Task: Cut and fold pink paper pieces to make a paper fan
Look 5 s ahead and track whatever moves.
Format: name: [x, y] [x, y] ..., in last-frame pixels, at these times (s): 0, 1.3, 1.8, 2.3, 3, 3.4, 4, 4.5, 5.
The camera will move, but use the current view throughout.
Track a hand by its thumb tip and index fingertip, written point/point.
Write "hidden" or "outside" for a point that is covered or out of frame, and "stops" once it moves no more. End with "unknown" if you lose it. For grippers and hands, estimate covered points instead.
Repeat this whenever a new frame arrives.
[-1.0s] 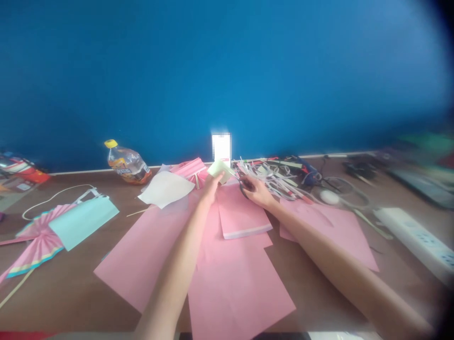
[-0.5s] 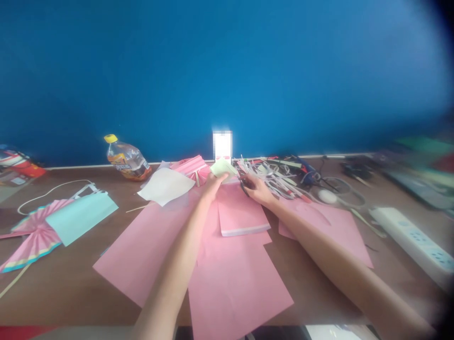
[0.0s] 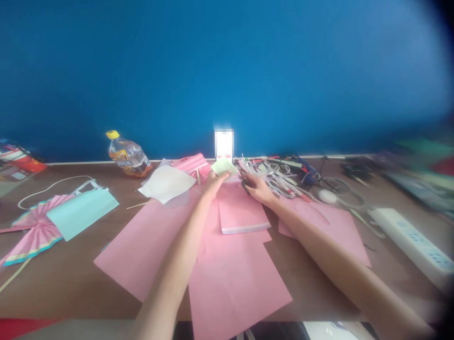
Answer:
small pale green folded paper: [223, 166] [222, 166] [222, 168] [221, 169] [225, 173] [225, 173] stops

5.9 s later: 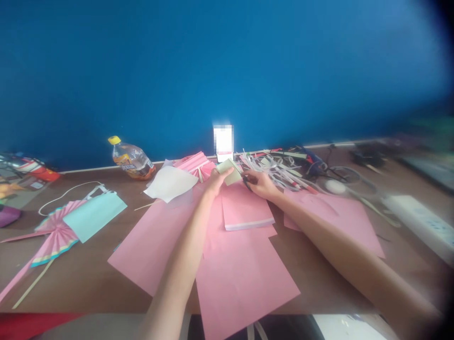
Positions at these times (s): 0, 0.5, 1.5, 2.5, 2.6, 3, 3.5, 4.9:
small pale green folded paper: [230, 171] [230, 170] [234, 171] [226, 166] [226, 165] stops

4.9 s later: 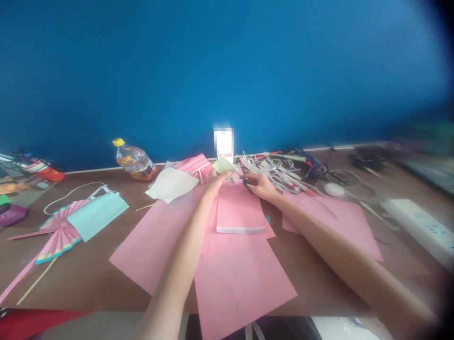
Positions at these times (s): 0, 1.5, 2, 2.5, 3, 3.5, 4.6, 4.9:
small pale green folded paper: [223, 166] [223, 167] [223, 166] [227, 169] [231, 173] [231, 172] [227, 172] [209, 168]
black-handled scissors: [248, 178] [249, 181] [249, 180] [248, 180] [248, 179] [248, 179] [252, 175] [255, 168]
left hand: [232, 171]/[229, 166] [232, 171]/[229, 167] [230, 169]/[228, 165] [230, 169]/[230, 166] [234, 172]/[234, 170] [235, 173]/[235, 171] [229, 169]/[229, 167] [211, 164]/[198, 151]
right hand: [244, 184]/[240, 179] [245, 184]/[241, 180] [245, 184]/[241, 180] [244, 184]/[240, 179] [242, 185]/[241, 179] [242, 186]/[241, 180] [246, 178]/[246, 173] [253, 174]/[256, 167]

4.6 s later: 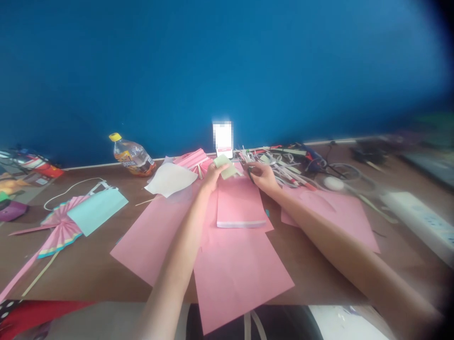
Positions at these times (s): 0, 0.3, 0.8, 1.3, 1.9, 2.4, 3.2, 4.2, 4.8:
small pale green folded paper: [226, 167] [208, 163] [204, 169] stops
thin pale paper strip: hidden hidden hidden hidden [225, 165] [226, 168] [226, 167] [225, 177] [225, 178]
left hand: [228, 164]/[228, 162] [210, 159]/[197, 146] [237, 178]/[235, 175] [230, 169]/[230, 170] [220, 159]/[220, 162] [219, 160]/[219, 163] [221, 162]/[219, 164] [225, 170]/[225, 163] [227, 170]/[225, 163]
right hand: [245, 173]/[245, 168] [252, 169]/[255, 162] [260, 167]/[265, 159] [262, 168]/[258, 164] [237, 171]/[236, 172] [237, 162]/[234, 165] [234, 170]/[232, 169] [253, 178]/[248, 170] [260, 172]/[253, 174]

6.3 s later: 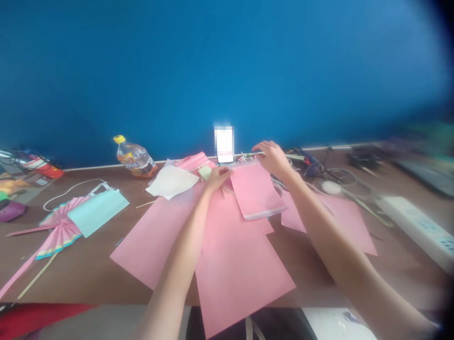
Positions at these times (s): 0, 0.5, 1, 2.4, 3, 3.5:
pink paper with white edge strips: [255, 190] [255, 196] [251, 199] [247, 200] stops
right hand: [258, 156]/[251, 153] [236, 170]/[232, 170] stops

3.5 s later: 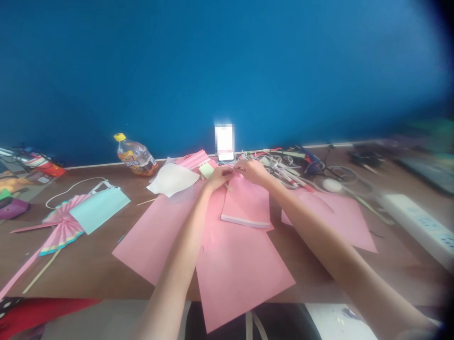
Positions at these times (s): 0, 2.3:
pink paper with white edge strips: [246, 198] [233, 186]
right hand: [238, 169]/[235, 171] [252, 150]/[252, 157]

